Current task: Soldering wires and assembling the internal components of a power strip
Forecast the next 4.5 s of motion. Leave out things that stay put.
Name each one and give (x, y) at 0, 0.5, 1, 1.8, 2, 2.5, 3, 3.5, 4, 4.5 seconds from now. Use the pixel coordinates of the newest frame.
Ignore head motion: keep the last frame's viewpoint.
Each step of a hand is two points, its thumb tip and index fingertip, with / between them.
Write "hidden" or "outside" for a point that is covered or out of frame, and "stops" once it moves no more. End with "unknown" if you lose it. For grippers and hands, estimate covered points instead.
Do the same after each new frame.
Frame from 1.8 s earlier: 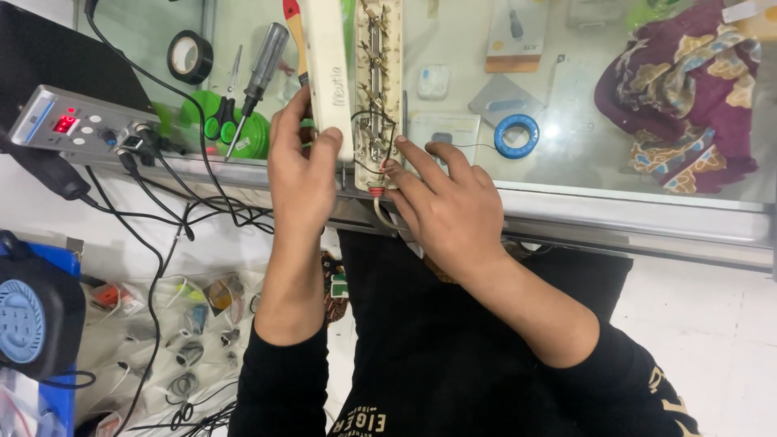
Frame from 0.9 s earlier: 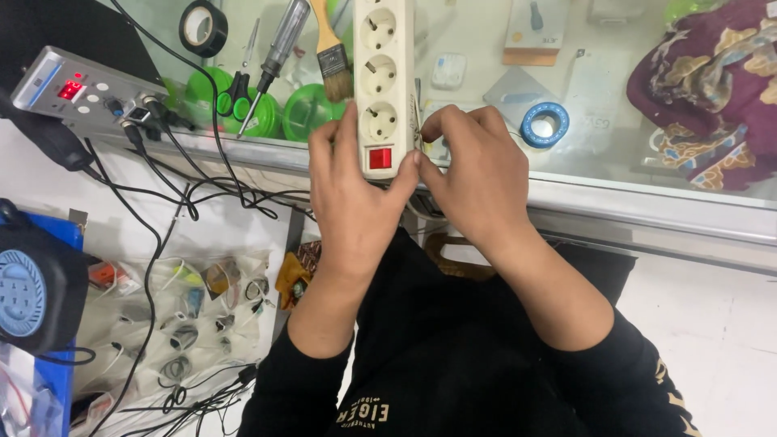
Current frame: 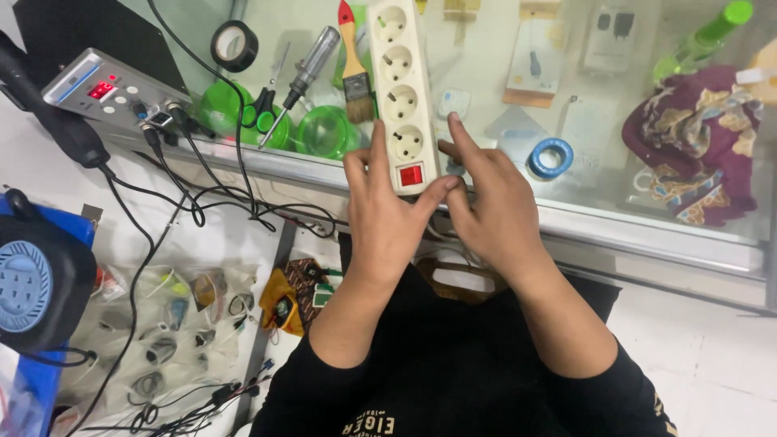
cream power strip cover with sockets and red switch: (399, 92) (397, 94) (397, 89) (396, 90) (391, 92) (429, 75) (481, 80) (483, 88) (477, 82) (476, 86)
cream power strip base with metal contacts: (404, 101) (362, 69) (368, 61) hidden hidden hidden (453, 35) stops
left hand: (455, 180)/(378, 121) (433, 197)/(370, 133) (433, 188)/(372, 126) (441, 182)/(367, 115) (434, 188)/(365, 115) (458, 199)/(386, 117) (476, 200)/(421, 124) (467, 198)/(418, 127) (466, 201)/(412, 126) (456, 204)/(406, 131)
right hand: (455, 182)/(453, 115) (427, 150)/(431, 114) (438, 142)/(440, 115) (424, 108)/(444, 70) (406, 96)/(438, 92) (452, 78)/(447, 78) (517, 89)/(430, 87) (535, 89)/(432, 85) (521, 88)/(424, 86) (512, 88)/(427, 92)

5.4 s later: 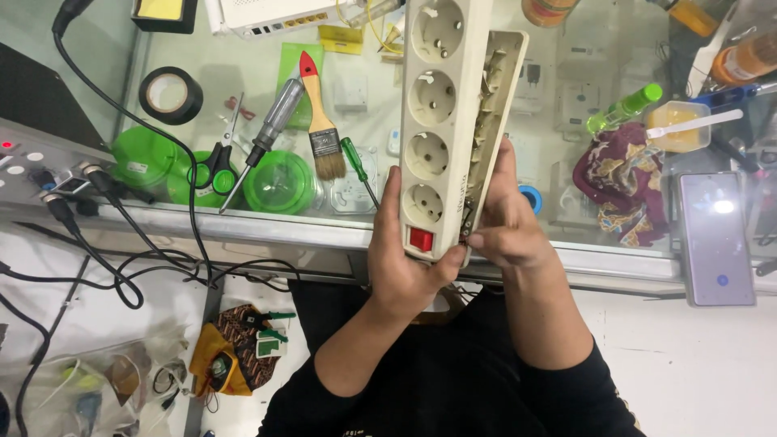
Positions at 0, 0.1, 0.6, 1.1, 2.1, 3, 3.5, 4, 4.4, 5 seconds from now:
cream power strip cover with sockets and red switch: (439, 121) (433, 120) (441, 135) (493, 145) (542, 159) (459, 139) (454, 141) (457, 140) (452, 142) (440, 144)
cream power strip base with metal contacts: (490, 134) (485, 129) (497, 140) (547, 121) (516, 71) (504, 146) (502, 147) (498, 147) (494, 148) (483, 149)
left hand: (458, 255)/(386, 174) (459, 257)/(383, 174) (475, 276)/(397, 186) (509, 281)/(432, 193) (532, 280)/(469, 222) (444, 267)/(417, 176) (446, 263)/(416, 174) (442, 260)/(419, 172) (436, 256)/(417, 171) (415, 256)/(415, 176)
right hand: (465, 252)/(483, 139) (478, 264)/(479, 129) (484, 219)/(512, 157) (500, 210)/(528, 140) (532, 195)/(528, 143) (538, 209)/(519, 143) (510, 260)/(508, 145) (523, 230)/(508, 139) (520, 214)/(502, 144) (518, 196)/(496, 153)

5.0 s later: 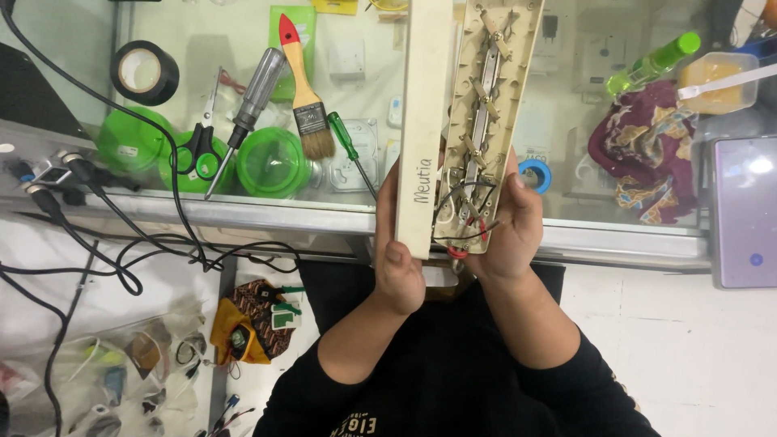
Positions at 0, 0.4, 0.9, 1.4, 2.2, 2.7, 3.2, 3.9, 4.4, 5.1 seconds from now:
cream power strip cover with sockets and red switch: (427, 121) (417, 126) (412, 133) (413, 135) (412, 143) (417, 143) (419, 142) (422, 143) (420, 145) (415, 147)
cream power strip base with metal contacts: (483, 121) (483, 127) (484, 131) (484, 130) (487, 140) (486, 139) (492, 138) (495, 139) stops
left hand: (398, 250)/(404, 157) (388, 251)/(392, 166) (376, 242)/(387, 175) (376, 236)/(385, 178) (372, 254)/(381, 209) (374, 253)/(386, 210) (376, 253)/(386, 202) (377, 256)/(389, 204) (377, 262)/(392, 216) (375, 262)/(393, 219)
right hand: (521, 174)/(498, 125) (518, 176)/(498, 128) (508, 189)/(497, 129) (506, 186)/(497, 118) (507, 202)/(498, 133) (507, 204)/(499, 130) (506, 216)/(501, 139) (506, 223)/(505, 147) stops

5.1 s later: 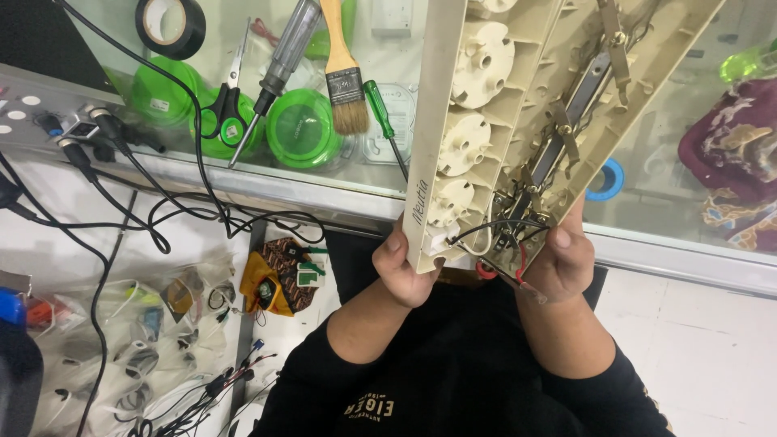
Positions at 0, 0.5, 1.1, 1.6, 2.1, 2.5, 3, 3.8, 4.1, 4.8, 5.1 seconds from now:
cream power strip cover with sockets and red switch: (463, 124) (464, 124) (457, 121) (450, 112) (441, 111) (440, 110) (443, 119) (446, 115) (454, 115) stops
cream power strip base with metal contacts: (563, 134) (562, 131) (550, 126) (534, 127) (510, 118) (491, 131) (511, 129) stops
left hand: (404, 247)/(428, 203) (404, 241)/(428, 194) (414, 233)/(439, 174) (414, 203)/(403, 132) (413, 199)/(407, 132) (422, 195)/(408, 140) (438, 219)/(418, 148) (441, 218)/(421, 155) (439, 209)/(432, 156) (453, 204)/(442, 155) (445, 204)/(438, 155)
right hand: (560, 232)/(572, 142) (562, 228)/(573, 134) (572, 202)/(568, 117) (561, 173)/(561, 106) (538, 169)/(536, 120) (534, 178)/(561, 113) (538, 184)/(551, 123) (476, 190)/(490, 177) (476, 188)/(486, 174) (478, 172)/(492, 167) (473, 178)/(489, 164)

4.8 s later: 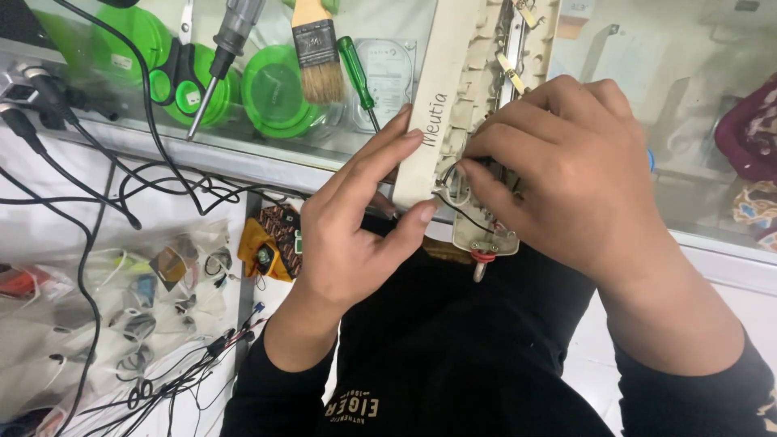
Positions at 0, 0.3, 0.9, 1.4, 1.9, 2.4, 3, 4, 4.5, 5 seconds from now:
cream power strip cover with sockets and red switch: (439, 87) (436, 88) (438, 91) (442, 98) stops
thin black switch wire: (471, 220) (471, 220) (471, 220) (480, 230) (497, 227) (502, 227) (502, 230) (500, 238) stops
left hand: (428, 198)/(415, 139) (417, 198)/(409, 139) (415, 200)/(406, 139) (417, 210)/(397, 138) (495, 235)/(490, 210) (503, 229)/(496, 228) (508, 230)/(504, 215) (490, 226)/(486, 222) (496, 242)/(492, 230) (499, 236)/(494, 230)
right hand: (464, 156)/(479, 151) (457, 164)/(476, 148) (550, 240)/(549, 229) (530, 238)/(540, 217) (532, 229)/(536, 211) (532, 216)/(532, 219) (686, 190)/(717, 166) (506, 234)/(509, 241) (514, 231)/(514, 235) (518, 238)/(516, 228)

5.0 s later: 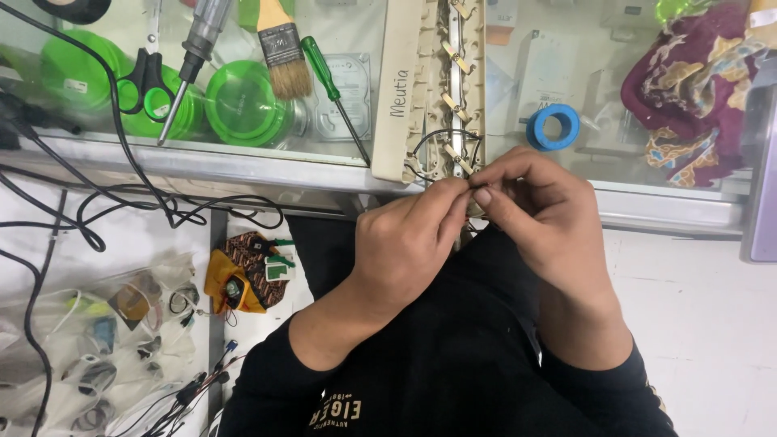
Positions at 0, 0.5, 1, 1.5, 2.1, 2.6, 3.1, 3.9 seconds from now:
thin black switch wire: (469, 186) (471, 181) (479, 182) (474, 186) (486, 186) stops
left hand: (464, 192)/(460, 187) (461, 190)/(460, 181) (478, 194)/(474, 167) (467, 192)/(481, 182) (480, 191)/(475, 185) stops
right hand: (480, 191)/(478, 183) (480, 182)/(500, 177) (489, 179)/(492, 184) (496, 192)/(473, 181) (495, 183)/(512, 202) (494, 181)/(508, 183) (503, 179)/(517, 166) (493, 179)/(499, 188)

